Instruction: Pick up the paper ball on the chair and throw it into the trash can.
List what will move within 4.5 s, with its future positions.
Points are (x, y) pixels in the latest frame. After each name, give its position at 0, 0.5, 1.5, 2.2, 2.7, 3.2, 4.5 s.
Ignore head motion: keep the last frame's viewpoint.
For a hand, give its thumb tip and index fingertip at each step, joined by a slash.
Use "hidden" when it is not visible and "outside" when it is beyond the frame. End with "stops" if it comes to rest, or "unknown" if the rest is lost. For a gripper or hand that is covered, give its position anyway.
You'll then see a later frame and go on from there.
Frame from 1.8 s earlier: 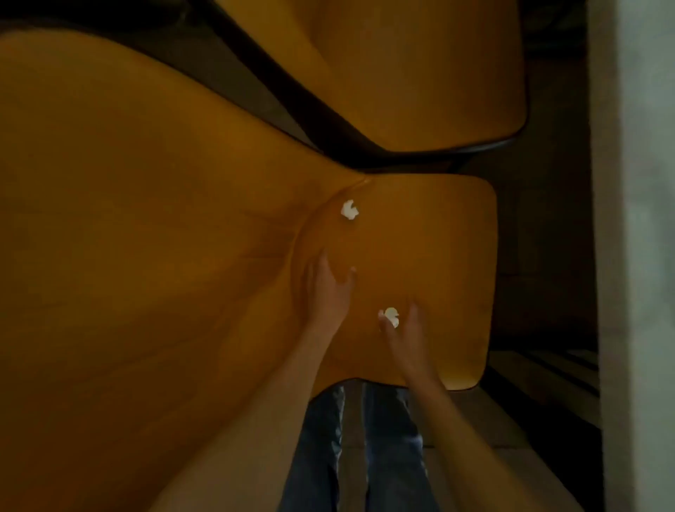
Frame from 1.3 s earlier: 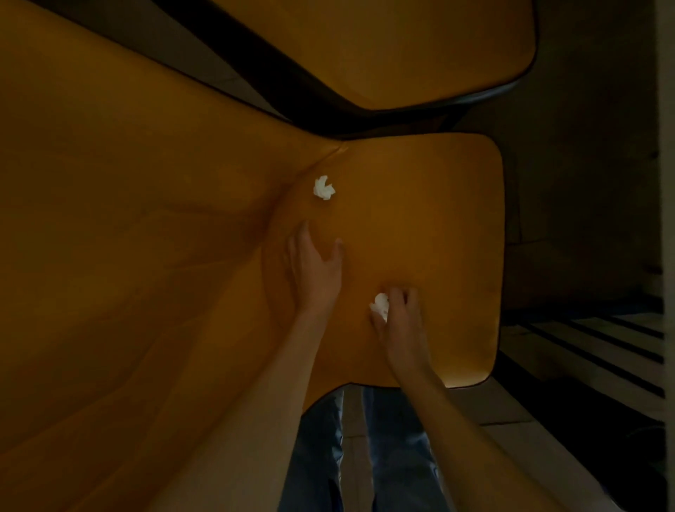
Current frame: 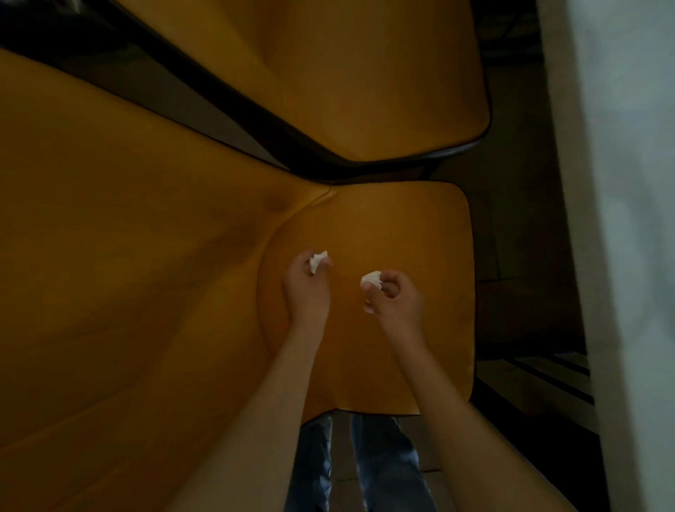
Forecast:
crumpled white paper ball: (317, 261) (352, 194) hidden hidden hidden hidden outside
crumpled white paper ball: (371, 281) (449, 220) hidden hidden hidden hidden outside
left hand: (325, 258)/(319, 249) (361, 197)/(344, 179) unknown
right hand: (367, 281)/(376, 275) (449, 219)/(456, 205) unknown

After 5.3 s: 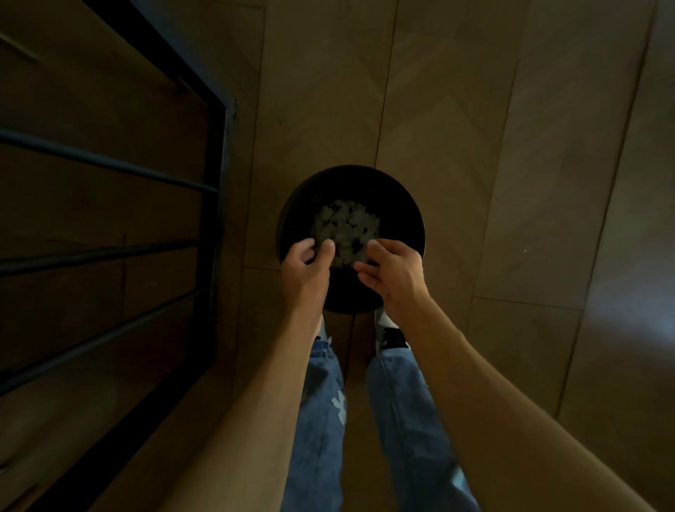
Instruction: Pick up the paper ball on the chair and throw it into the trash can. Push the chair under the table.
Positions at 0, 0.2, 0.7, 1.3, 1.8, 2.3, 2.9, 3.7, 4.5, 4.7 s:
left hand: (331, 240)/(316, 238) (324, 219)/(306, 214) unknown
right hand: (371, 243)/(368, 244) (373, 222)/(370, 225) unknown

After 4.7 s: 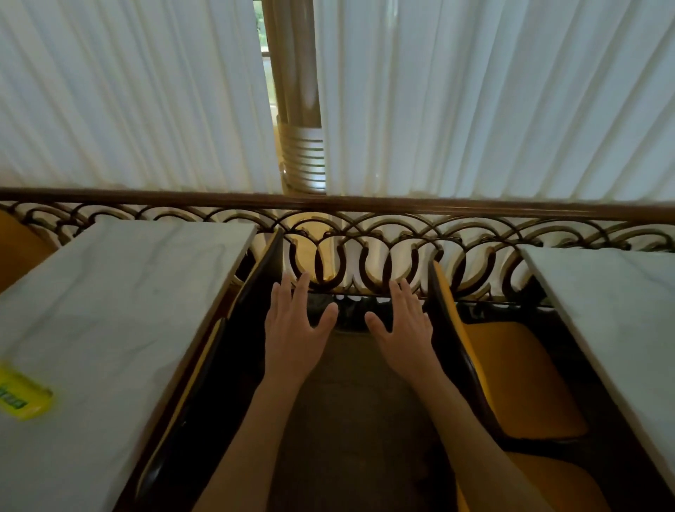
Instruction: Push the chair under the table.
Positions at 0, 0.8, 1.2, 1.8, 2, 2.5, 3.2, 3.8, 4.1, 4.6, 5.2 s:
orange chair with black back: (538, 486) (538, 486) (538, 486) (538, 486) (538, 486) (538, 486) (516, 508) outside outside outside outside
left hand: (335, 304)/(305, 268) (447, 257)/(432, 227) (624, 334)/(620, 291) (646, 415)/(674, 379) (601, 436)/(625, 405) (476, 435)/(480, 388) (476, 444)/(459, 417) (512, 468)/(492, 438) (550, 473)/(519, 438) (608, 490)/(566, 450) (671, 494)/(623, 457)
right hand: (368, 311)/(394, 278) (467, 268)/(500, 255) (648, 368)/outside outside outside outside outside outside outside outside outside

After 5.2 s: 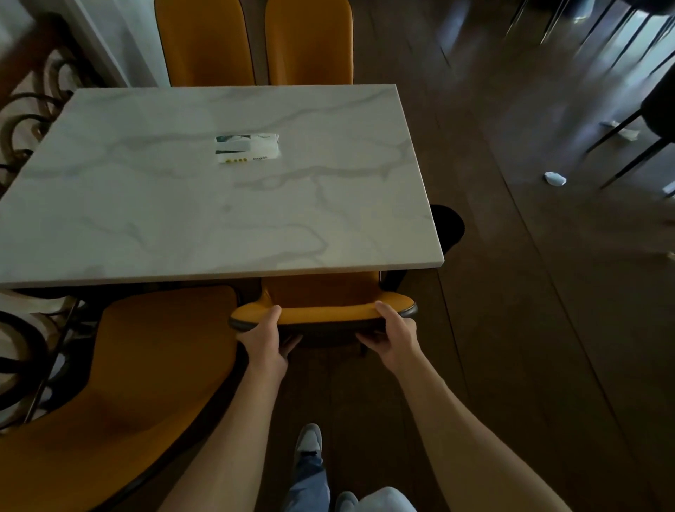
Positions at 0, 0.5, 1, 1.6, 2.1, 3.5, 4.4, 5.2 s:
orange chair with black back: (322, 308) (322, 296) stops
orange chair with black back: (127, 396) (127, 396) (127, 396) (127, 396) (127, 396) (127, 396) (127, 396) (106, 409)
left hand: (283, 308)/(255, 318) (281, 278)/(256, 291) (285, 269)/(257, 285) (278, 268)/(235, 283) (299, 250)/(235, 203) outside outside outside
right hand: (371, 308)/(379, 311) (366, 281)/(372, 286) (369, 271)/(373, 276) (381, 268)/(415, 272) (389, 242)/(441, 197) outside outside (50, 495)/(106, 481)

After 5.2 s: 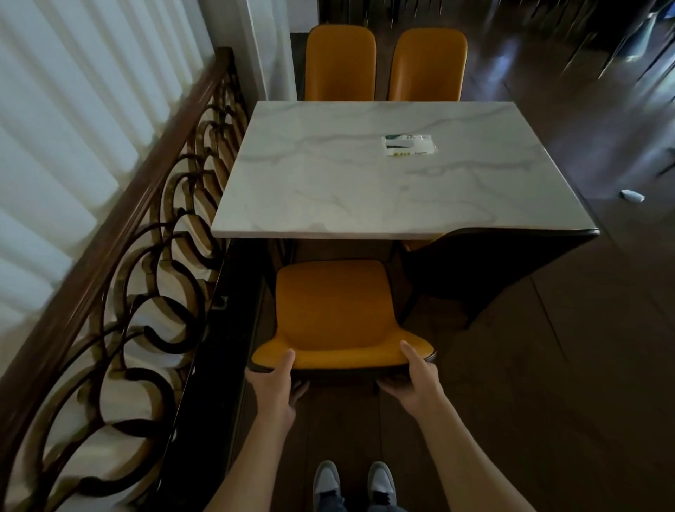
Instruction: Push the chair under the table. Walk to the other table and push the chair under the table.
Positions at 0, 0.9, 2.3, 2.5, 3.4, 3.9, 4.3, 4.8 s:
orange chair with black back: (337, 329) (334, 305) (337, 278) (336, 278) (346, 268) stops
left hand: (295, 354)/(251, 360) (288, 304)/(254, 308) (303, 222)/(279, 228) (303, 222)/(278, 228) (312, 149)/(281, 138) (326, 27)/outside (416, 32)/outside outside
right hand: (395, 345)/(408, 352) (380, 307)/(391, 312) (381, 222)/(386, 230) (380, 221)/(384, 228) (395, 153)/(420, 140) (384, 39)/outside (476, 51)/outside outside

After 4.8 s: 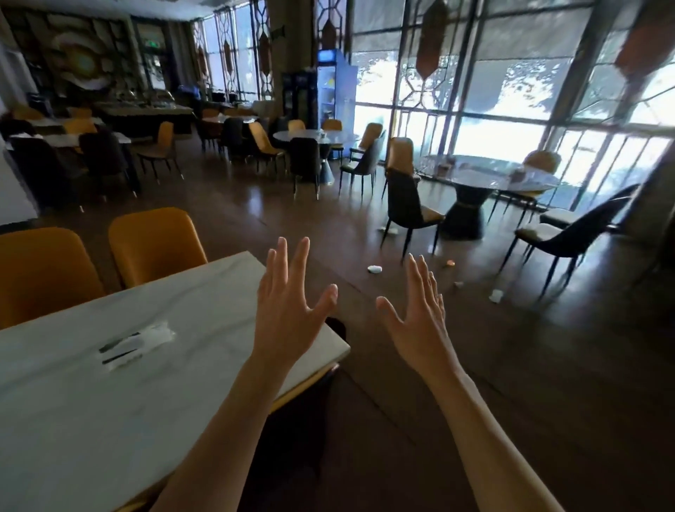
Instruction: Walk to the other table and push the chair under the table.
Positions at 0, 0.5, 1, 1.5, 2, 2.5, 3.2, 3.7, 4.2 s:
left hand: (335, 283)/(303, 237) (430, 239)/(408, 208) (416, 190)/(398, 170) (400, 167)/(387, 152) (370, 152)/(357, 142) (334, 135)/(322, 125) (289, 126)/(278, 118) (247, 127)/(235, 119) (185, 130)/(170, 124)
right hand: (380, 294)/(412, 253) (462, 248)/(489, 218) (440, 197)/(457, 178) (418, 173)/(428, 157) (381, 154)/(386, 141) (344, 138)/(349, 126) (295, 129)/(297, 120) (254, 129)/(255, 121) (187, 130)/(182, 121)

